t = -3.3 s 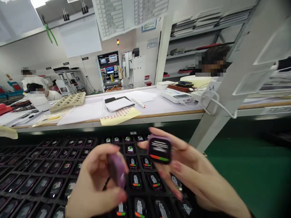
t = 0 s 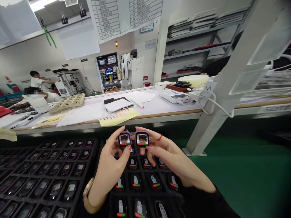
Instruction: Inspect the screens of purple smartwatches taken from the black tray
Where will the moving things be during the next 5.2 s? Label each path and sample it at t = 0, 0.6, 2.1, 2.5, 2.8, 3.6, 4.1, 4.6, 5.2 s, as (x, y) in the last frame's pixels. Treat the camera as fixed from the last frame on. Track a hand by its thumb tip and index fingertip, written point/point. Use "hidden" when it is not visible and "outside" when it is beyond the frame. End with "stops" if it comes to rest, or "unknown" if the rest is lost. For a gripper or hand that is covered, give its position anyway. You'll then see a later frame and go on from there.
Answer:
purple smartwatch: (125, 139) (124, 141) (118, 148) hidden hidden hidden hidden hidden (117, 153)
purple smartwatch: (142, 139) (142, 140) (145, 140) (145, 141) (143, 142) (136, 143) (135, 143) (135, 144) (110, 133)
clear protective screen film: hidden hidden hidden hidden hidden hidden hidden (135, 143) (160, 129)
left hand: (130, 145)/(123, 127) (125, 141)/(125, 131) (120, 152)/(118, 141) (140, 147)/(131, 127) (143, 155)/(138, 131) (139, 153)/(130, 131) (139, 155)/(130, 131) (135, 154)/(132, 133) (113, 140)/(105, 123)
right hand: (144, 144)/(135, 128) (143, 144)/(134, 129) (148, 146)/(136, 131) (152, 134)/(137, 129) (149, 136)/(138, 130) (144, 156)/(141, 139) (142, 153)/(141, 144) (143, 148)/(138, 151) (169, 131)/(163, 134)

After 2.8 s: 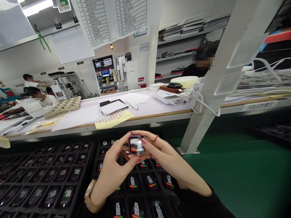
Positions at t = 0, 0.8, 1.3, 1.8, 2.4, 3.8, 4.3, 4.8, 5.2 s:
purple smartwatch: (136, 144) (129, 145) (128, 145) (128, 146) (104, 136) (88, 107) (21, 103) outside (78, 119)
clear protective screen film: hidden hidden hidden (128, 145) (150, 131) (148, 142) (153, 141) (153, 147) (157, 149)
left hand: (137, 157)/(131, 133) (133, 155)/(124, 133) (133, 157)/(124, 133) (129, 156)/(125, 136) (108, 143)/(100, 127) (98, 118)/(79, 88) (39, 117)/(5, 79) (15, 160)/outside (88, 130)/(68, 100)
right hand: (141, 138)/(131, 133) (137, 158)/(133, 141) (135, 155)/(134, 146) (135, 150)/(131, 153) (158, 132)/(154, 135) (154, 144)/(151, 140) (160, 143)/(156, 138) (162, 148)/(154, 144) (166, 149)/(160, 146)

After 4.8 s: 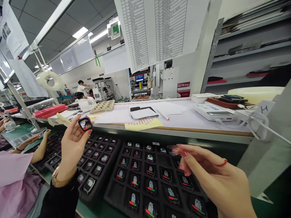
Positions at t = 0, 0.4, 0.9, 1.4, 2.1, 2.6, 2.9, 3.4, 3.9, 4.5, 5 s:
purple smartwatch: (85, 124) (122, 116) (155, 112) (153, 114) (149, 122) (149, 117) (148, 116) (147, 116) (149, 120) (149, 120) (143, 125)
clear protective screen film: (172, 148) (175, 150) (195, 149) (196, 151) (203, 152) (195, 151) stops
left hand: (92, 129)/(80, 115) (127, 124)/(118, 105) (161, 124)/(152, 98) (158, 125)/(150, 98) (159, 134)/(147, 110) (160, 129)/(147, 105) (161, 128)/(148, 104) (159, 128)/(147, 105) (159, 131)/(147, 108) (158, 131)/(148, 109) (150, 136)/(140, 115)
right hand: (179, 149)/(174, 147) (183, 151)/(179, 149) (203, 153)/(200, 148) (205, 153)/(202, 149) (209, 155)/(212, 151) (205, 154)/(207, 151) (201, 155)/(202, 150) stops

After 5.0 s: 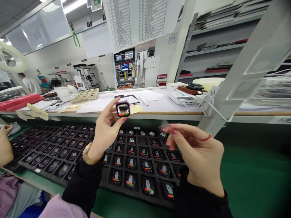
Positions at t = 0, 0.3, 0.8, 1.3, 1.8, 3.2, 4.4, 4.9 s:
purple smartwatch: (123, 109) (130, 127) (133, 129) (130, 127) (129, 126) (118, 120) (118, 120) (122, 122)
clear protective screen film: (163, 128) (147, 129) (151, 126) (151, 126) (147, 127) (143, 131) stops
left hand: (129, 119)/(120, 99) (133, 133)/(126, 118) (135, 135)/(131, 119) (131, 134)/(128, 118) (131, 133)/(127, 116) (121, 125)/(116, 113) (121, 125)/(116, 112) (124, 127)/(119, 114)
right hand: (169, 128)/(169, 127) (152, 128)/(150, 127) (157, 123)/(156, 127) (154, 122)/(155, 124) (149, 124)/(151, 126) (146, 127)/(148, 130) stops

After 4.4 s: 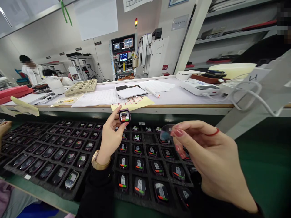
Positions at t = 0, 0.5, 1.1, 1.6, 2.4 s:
purple smartwatch: (125, 116) (130, 118) (154, 129) stops
clear protective screen film: (166, 133) (166, 130) (156, 129) stops
left hand: (129, 122)/(121, 106) (134, 126)/(127, 107) (156, 140)/(151, 116) (157, 139)/(153, 117) (157, 140)/(153, 118)
right hand: (172, 128)/(174, 132) (171, 127)/(172, 131) (162, 129)/(163, 131) (161, 129)/(162, 131) (160, 127)/(164, 126)

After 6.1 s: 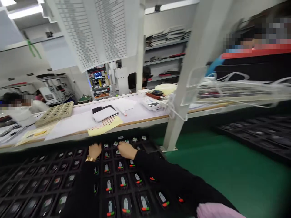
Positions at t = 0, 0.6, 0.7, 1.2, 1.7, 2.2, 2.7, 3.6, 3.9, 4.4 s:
purple smartwatch: (99, 147) (100, 145) (100, 144) (100, 144) (112, 151) (115, 162) (113, 164) (110, 148) (104, 150) (102, 151)
purple smartwatch: (118, 153) (117, 152) (117, 152) (121, 149) hidden hidden hidden hidden (122, 145) (116, 147)
right hand: (116, 152)/(117, 148) (113, 150)/(114, 149) (113, 149)/(114, 148) (116, 148)/(117, 148) (112, 151)/(112, 150) (116, 161)/(116, 160) (117, 152)/(120, 154) (122, 149)/(122, 145) (118, 141)/(121, 146) (115, 146)/(114, 142)

